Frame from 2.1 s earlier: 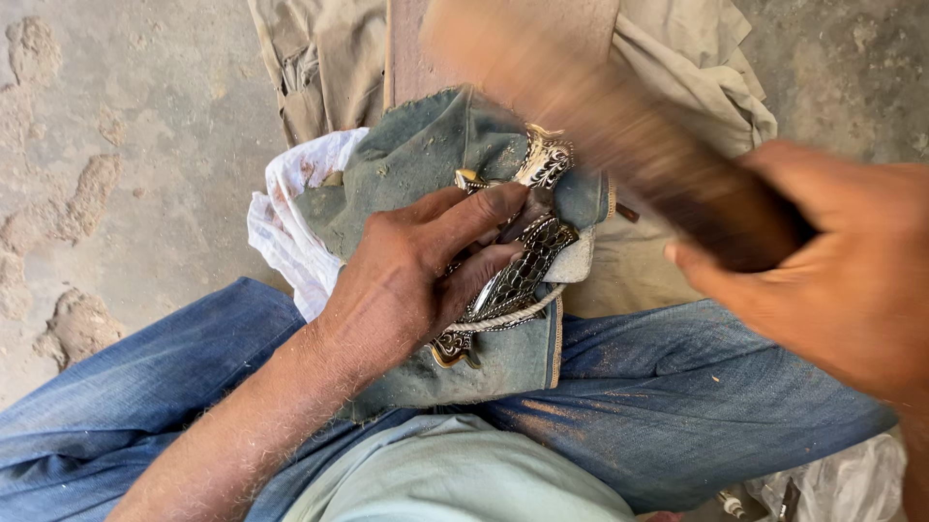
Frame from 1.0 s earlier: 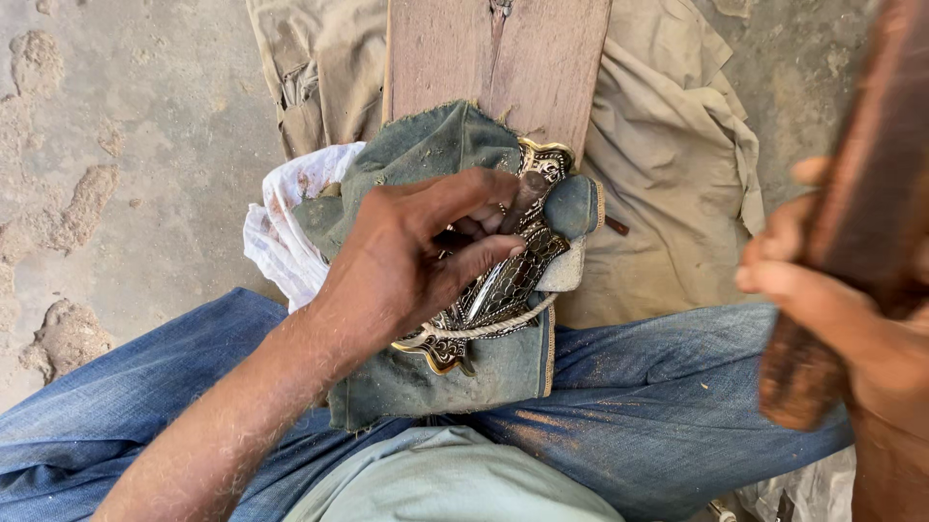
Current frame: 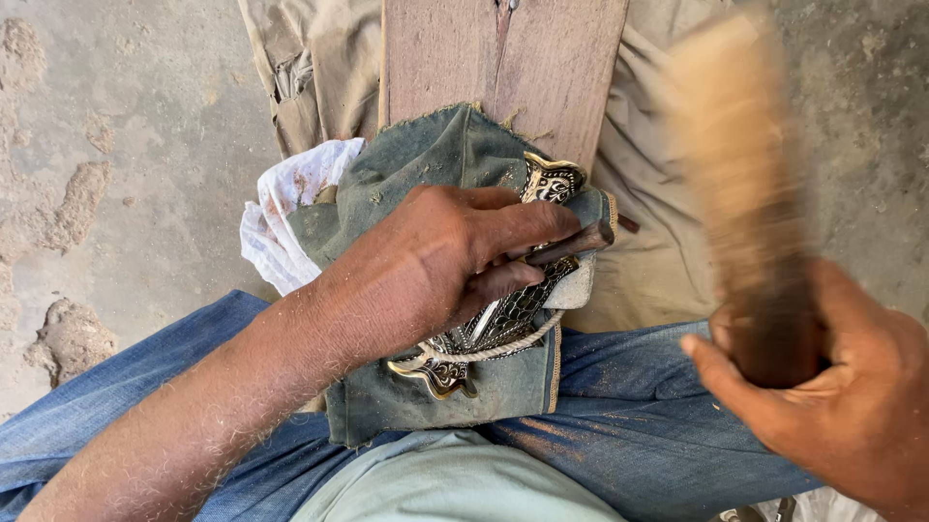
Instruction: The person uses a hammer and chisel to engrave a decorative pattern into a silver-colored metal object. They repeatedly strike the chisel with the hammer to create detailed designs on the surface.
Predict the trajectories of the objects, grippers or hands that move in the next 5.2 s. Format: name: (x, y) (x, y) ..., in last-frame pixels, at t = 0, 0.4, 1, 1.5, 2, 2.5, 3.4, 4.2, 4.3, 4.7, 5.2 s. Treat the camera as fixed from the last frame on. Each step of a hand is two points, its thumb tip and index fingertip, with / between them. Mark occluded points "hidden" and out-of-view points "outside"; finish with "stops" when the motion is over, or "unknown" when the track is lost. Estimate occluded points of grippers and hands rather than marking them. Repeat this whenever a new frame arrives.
wooden mallet stick: (752, 232) (799, 218) (695, 241) (689, 241) (807, 209) (881, 260) (885, 263) (804, 197) (895, 264) (836, 167) (879, 209)
right hand: (709, 341)/(747, 296) (708, 319)/(752, 278) (678, 352)/(717, 311) (701, 363)/(732, 315) (711, 318)/(747, 281) (726, 317)/(765, 321) (722, 299)/(744, 301) (732, 320)/(767, 286) (760, 291)/(799, 262) (721, 312)/(752, 289) (741, 329)/(767, 314)

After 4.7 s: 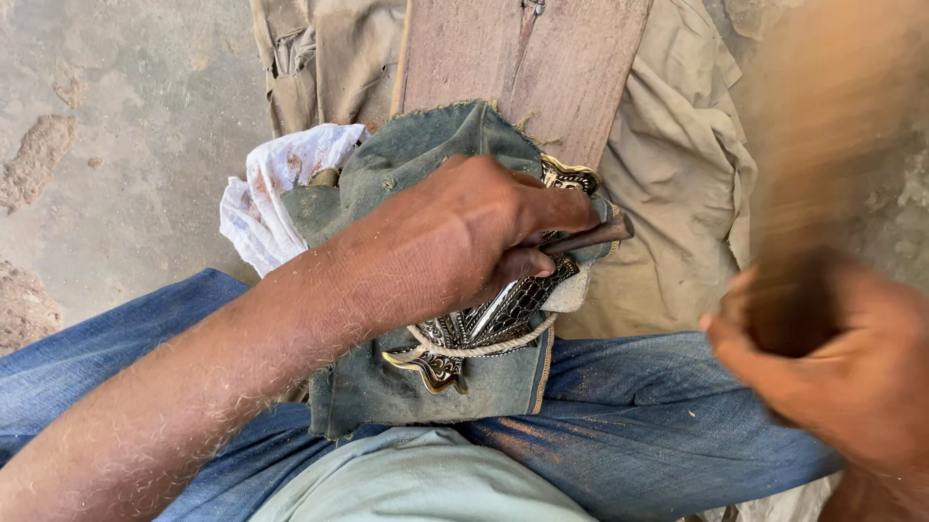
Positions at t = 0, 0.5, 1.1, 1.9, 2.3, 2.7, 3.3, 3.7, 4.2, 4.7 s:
wooden mallet stick: (813, 196) (846, 235) (869, 281) (830, 221) (841, 276) (844, 185) (714, 249) (718, 258) (796, 208) (919, 293)
small metal chisel: (586, 238) (581, 245) (548, 242) (505, 239) (522, 253) (522, 250) (527, 260) (529, 257) (523, 258) (507, 248)
left hand: (551, 282)/(600, 217) (559, 277)/(599, 222) outside (501, 289)/(509, 217) (507, 285)/(525, 226) (512, 283)/(531, 221) (517, 288)/(545, 233) (509, 284)/(538, 228) (509, 290)/(545, 226) (503, 286)/(518, 220)
right hand: (704, 319)/(733, 300) (721, 336)/(745, 323) (869, 303)/(847, 273) (776, 287)/(776, 238) (707, 314)/(767, 275) (771, 294)/(791, 254) (754, 305)/(749, 260) (774, 309)/(772, 270) (764, 309)/(781, 269) (802, 300)/(824, 286)

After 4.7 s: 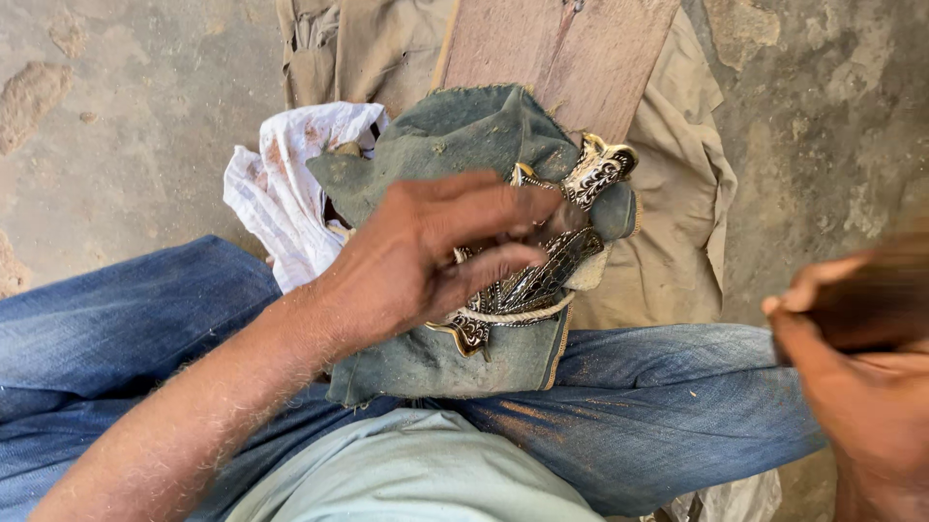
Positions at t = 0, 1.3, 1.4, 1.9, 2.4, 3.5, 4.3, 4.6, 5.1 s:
wooden mallet stick: (878, 297) (643, 174) (794, 108) (640, 176) (867, 187) (706, 65) (849, 112) (880, 129) (870, 150)
small metal chisel: (549, 226) (527, 207) (532, 206) (537, 209) (521, 185) (508, 179) (527, 187) (528, 188) (527, 170)
left hand: (540, 264)/(563, 200) (525, 249)/(531, 191) (524, 249)/(531, 180) (526, 246)/(543, 188) (515, 230)/(526, 169) (513, 232)/(507, 161) (522, 239)/(534, 166) (520, 238)/(535, 176) (523, 223)/(533, 153)
right hand: (778, 303)/(801, 289) (723, 232)/(715, 169) (710, 185)/(751, 134) (728, 256)/(723, 206) (733, 235)/(764, 221) (675, 131)/(707, 91) (759, 213)/(794, 185) (798, 244)/(829, 219) (815, 249)/(831, 250)

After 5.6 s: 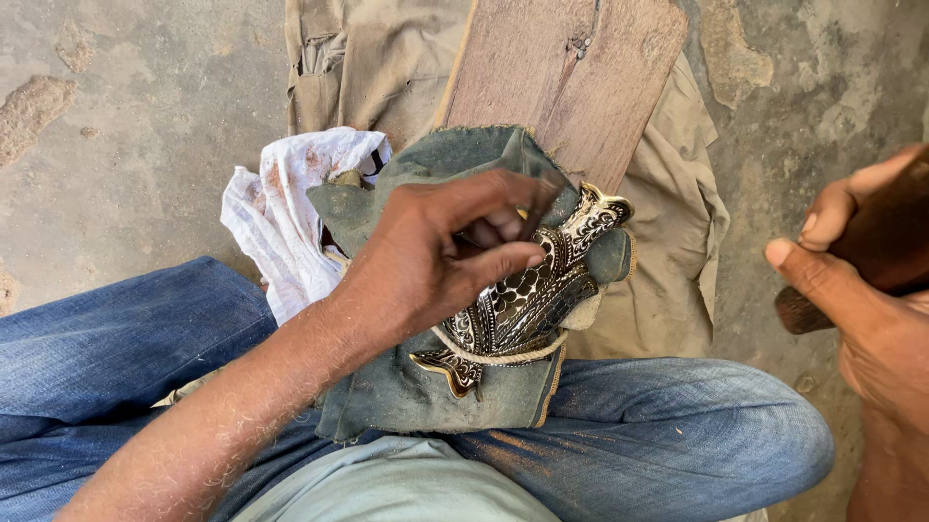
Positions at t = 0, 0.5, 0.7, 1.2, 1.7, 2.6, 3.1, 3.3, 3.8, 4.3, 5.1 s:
wooden mallet stick: (885, 239) (865, 287) (757, 214) (753, 232) (854, 283) (748, 261) (844, 225) (830, 224) (797, 243) (762, 207) (789, 216)
small metal chisel: (537, 209) (560, 228) (560, 226) (566, 235) (558, 190) (575, 213) (579, 215) (583, 211) (585, 211) (578, 171) (585, 187)
left hand: (536, 262)/(547, 210) (537, 272)/(571, 205) (544, 267)/(576, 201) (539, 273)/(570, 217) (546, 241)/(561, 185) (553, 259)/(588, 192) (548, 257)/(589, 186) (558, 257)/(595, 186) (558, 255)/(600, 188) (561, 230)/(586, 165) (552, 224)/(587, 171)
right hand: (780, 251)/(845, 208) (792, 292)/(858, 234) (764, 308)/(778, 272) (764, 313)/(777, 284) (771, 307)/(835, 250) (736, 313)/(778, 239) (737, 313)/(760, 275) (736, 316)/(755, 290) (738, 321)/(784, 277) (735, 295)/(771, 252) (707, 312)/(736, 274)

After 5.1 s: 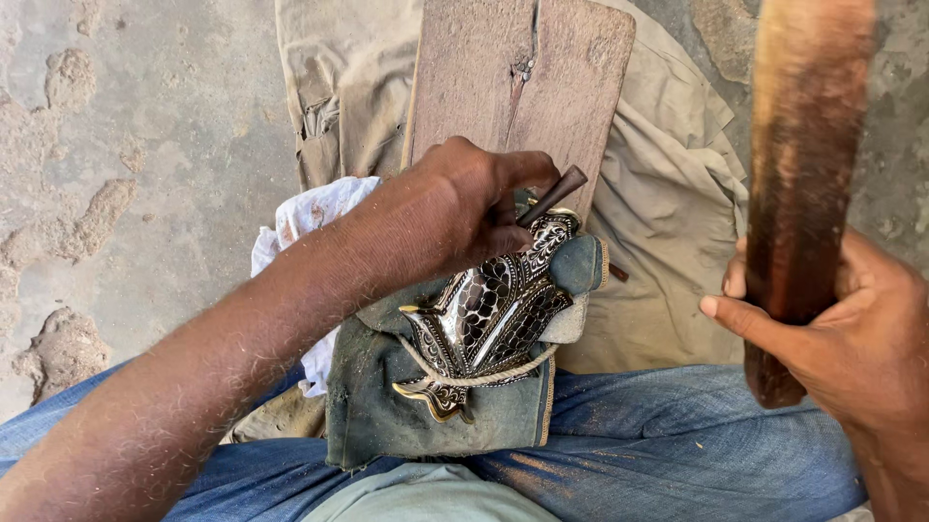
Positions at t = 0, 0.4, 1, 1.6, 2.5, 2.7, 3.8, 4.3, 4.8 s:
wooden mallet stick: (798, 188) (746, 267) (774, 258) (715, 281) (872, 269) (859, 242) (688, 214) (651, 236) (733, 201)
small metal chisel: (552, 197) (557, 214) (561, 210) (554, 210) (559, 206) (558, 201) (546, 234) (539, 245) (558, 247)
left hand: (524, 238)/(553, 182) (529, 258)/(563, 192) (543, 249)/(589, 180) (532, 250)/(566, 193) (533, 256)/(562, 196) (540, 248)/(561, 191) (535, 277)/(548, 217) (531, 277)/(552, 218) (535, 289)/(561, 228)
right hand: (726, 306)/(750, 261) (710, 383)/(722, 321) (699, 354)/(719, 320) (708, 352)/(737, 324) (735, 316)/(747, 315) (742, 318)/(773, 297) (701, 329)/(731, 277) (695, 323)/(706, 286) (694, 322)/(728, 297)

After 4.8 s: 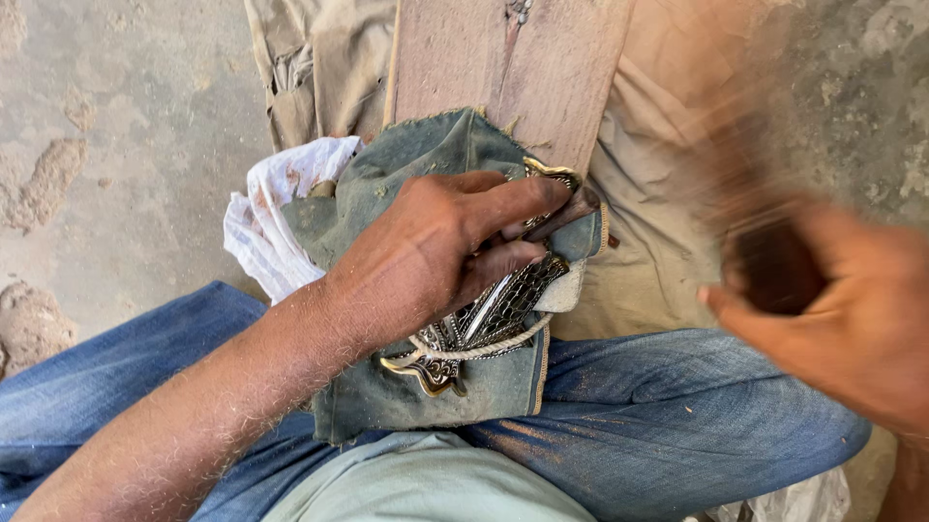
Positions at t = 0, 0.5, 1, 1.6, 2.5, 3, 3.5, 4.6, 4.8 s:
wooden mallet stick: (740, 167) (676, 224) (679, 192) (801, 186) (778, 146) (698, 195) (745, 190) (749, 174) (882, 267)
small metal chisel: (560, 216) (555, 225) (560, 229) (564, 234) (529, 186) (526, 189) (542, 203) (519, 200) (528, 183)
left hand: (536, 260)/(563, 196) (547, 264)/(580, 194) (562, 270)/(602, 194) (538, 276)/(572, 217) (522, 231)/(528, 162) (518, 237)/(527, 174) (520, 252)/(543, 184) (521, 238)/(531, 186) (530, 233)/(504, 201)
right hand: (696, 293)/(732, 267) (699, 313)/(741, 280) (675, 306)/(714, 270) (699, 304)/(740, 292) (757, 265)/(787, 237) (781, 275)/(756, 227) (780, 291)/(776, 225) (801, 271)/(817, 236) (773, 285)/(835, 228)

